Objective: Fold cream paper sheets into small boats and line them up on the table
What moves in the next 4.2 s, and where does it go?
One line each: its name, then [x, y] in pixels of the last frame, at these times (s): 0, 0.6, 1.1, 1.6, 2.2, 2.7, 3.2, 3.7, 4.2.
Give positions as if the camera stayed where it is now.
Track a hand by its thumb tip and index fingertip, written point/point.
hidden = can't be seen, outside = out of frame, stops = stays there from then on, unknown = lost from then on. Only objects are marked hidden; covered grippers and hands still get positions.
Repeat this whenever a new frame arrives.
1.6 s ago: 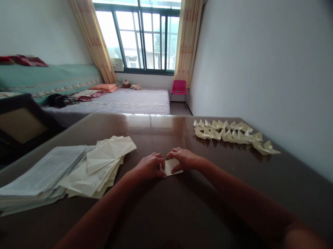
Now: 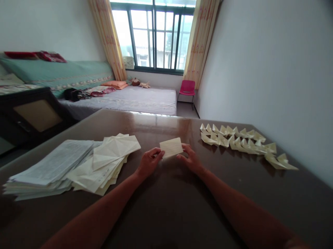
folded cream paper: [171, 147] [175, 155] [171, 155] [171, 154] [171, 153] [171, 153] [174, 154] [172, 152] [172, 155]
left hand: [165, 152]/[164, 156] [166, 163]/[171, 163] [162, 163]/[168, 162] [161, 161]/[167, 162] [163, 164]/[169, 162] [163, 165]/[169, 161] [162, 164]/[169, 162] [162, 160]/[168, 156] [165, 167]/[171, 161]
right hand: [179, 153]/[178, 146] [180, 149]/[180, 147] [175, 167]/[174, 168] [177, 161]/[177, 156] [177, 161]/[176, 158] [176, 161]/[174, 160] [181, 173]/[179, 173] [180, 162]/[178, 161] [181, 155]/[175, 156]

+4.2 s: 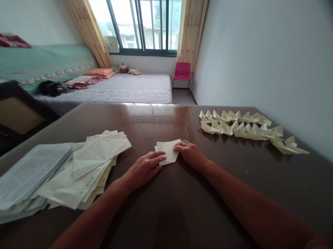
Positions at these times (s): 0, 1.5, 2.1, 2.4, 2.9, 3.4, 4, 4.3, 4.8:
folded cream paper: [169, 151] [170, 153] [167, 153] [167, 153] [169, 154] [166, 153] [169, 163] [168, 161] [169, 156]
left hand: [161, 166]/[168, 159] [167, 158]/[166, 155] [168, 170]/[172, 164] [166, 173]/[170, 162] [159, 168]/[163, 161] [162, 161]/[163, 160] [164, 176]/[166, 156] [164, 170]/[164, 158] [168, 166]/[166, 157]
right hand: [178, 150]/[173, 152] [175, 165]/[174, 162] [176, 166]/[176, 167] [178, 171]/[174, 167] [179, 169]/[178, 170] [175, 161]/[173, 160] [174, 158]/[171, 157] [173, 176]/[169, 156] [174, 167]/[169, 154]

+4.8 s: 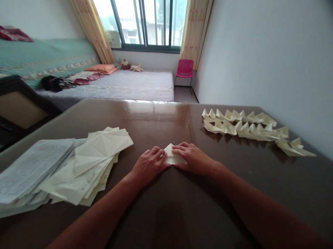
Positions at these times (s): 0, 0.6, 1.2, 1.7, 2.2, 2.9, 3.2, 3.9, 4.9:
folded cream paper: [171, 155] [171, 153] [171, 154] [174, 153] [172, 151] [172, 153] [173, 155] [169, 154] [168, 143]
left hand: [170, 165]/[168, 156] [167, 162]/[170, 157] [162, 151]/[162, 151] [170, 164]/[175, 156] [171, 163]/[175, 156] [163, 157]/[161, 157] [163, 157]/[161, 159] [165, 154]/[167, 153] [158, 147]/[154, 132]
right hand: [176, 165]/[171, 152] [177, 158]/[174, 158] [180, 151]/[182, 152] [180, 151]/[183, 151] [180, 161]/[177, 157] [181, 152]/[183, 151] [179, 155]/[182, 153] [174, 152]/[175, 150] [182, 148]/[181, 148]

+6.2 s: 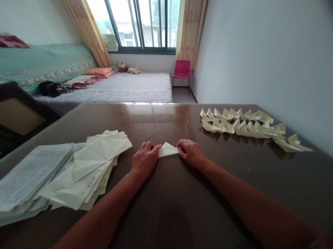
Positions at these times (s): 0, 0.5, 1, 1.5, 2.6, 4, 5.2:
left hand: [159, 152]/[162, 146] [163, 162]/[172, 154] [160, 160]/[163, 158] [166, 157]/[171, 145] [165, 159]/[168, 155] [164, 156]/[166, 140] [163, 156]/[165, 139]
right hand: [180, 149]/[179, 148] [176, 158]/[171, 153] [185, 154]/[184, 154] [180, 152]/[180, 153] [178, 157]/[177, 157] [176, 155]/[175, 153] [176, 154]/[174, 156]

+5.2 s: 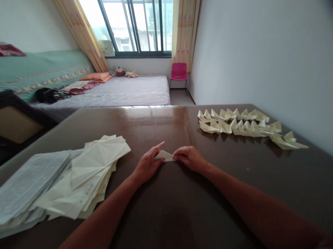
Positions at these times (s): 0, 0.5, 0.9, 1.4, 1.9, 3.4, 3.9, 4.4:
folded cream paper: [165, 156] [170, 148] [168, 147] [169, 152] [167, 151] [171, 155] [171, 154] [171, 152]
left hand: [162, 159]/[164, 142] [155, 149]/[150, 138] [158, 151]/[155, 145] [158, 155]/[159, 153] [159, 158]/[161, 155] [162, 158]/[164, 150] [160, 154]/[161, 152] [160, 152]/[161, 154]
right hand: [175, 157]/[173, 158] [180, 152]/[178, 152] [180, 151]/[178, 148] [179, 154]/[178, 146] [171, 158]/[169, 159] [172, 157]/[172, 143] [174, 157]/[175, 156] [174, 153]/[175, 153]

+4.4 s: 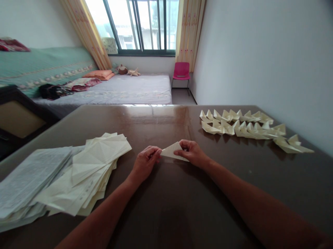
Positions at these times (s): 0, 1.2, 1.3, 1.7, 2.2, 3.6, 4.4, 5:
folded cream paper: [173, 151] [166, 149] [166, 152] [167, 140] [164, 152] [169, 160] stops
left hand: [161, 151]/[162, 154] [158, 149]/[154, 159] [159, 149]/[154, 159] [161, 150]/[160, 139] [162, 153]/[165, 140] [161, 163]/[165, 162] [168, 164]/[173, 153] [169, 167]/[170, 153]
right hand: [175, 153]/[176, 152] [175, 149]/[181, 161] [174, 149]/[182, 161] [176, 144]/[175, 153] [171, 155]/[173, 151] [180, 158]/[174, 158] [177, 160]/[176, 161] [177, 161]/[172, 153]

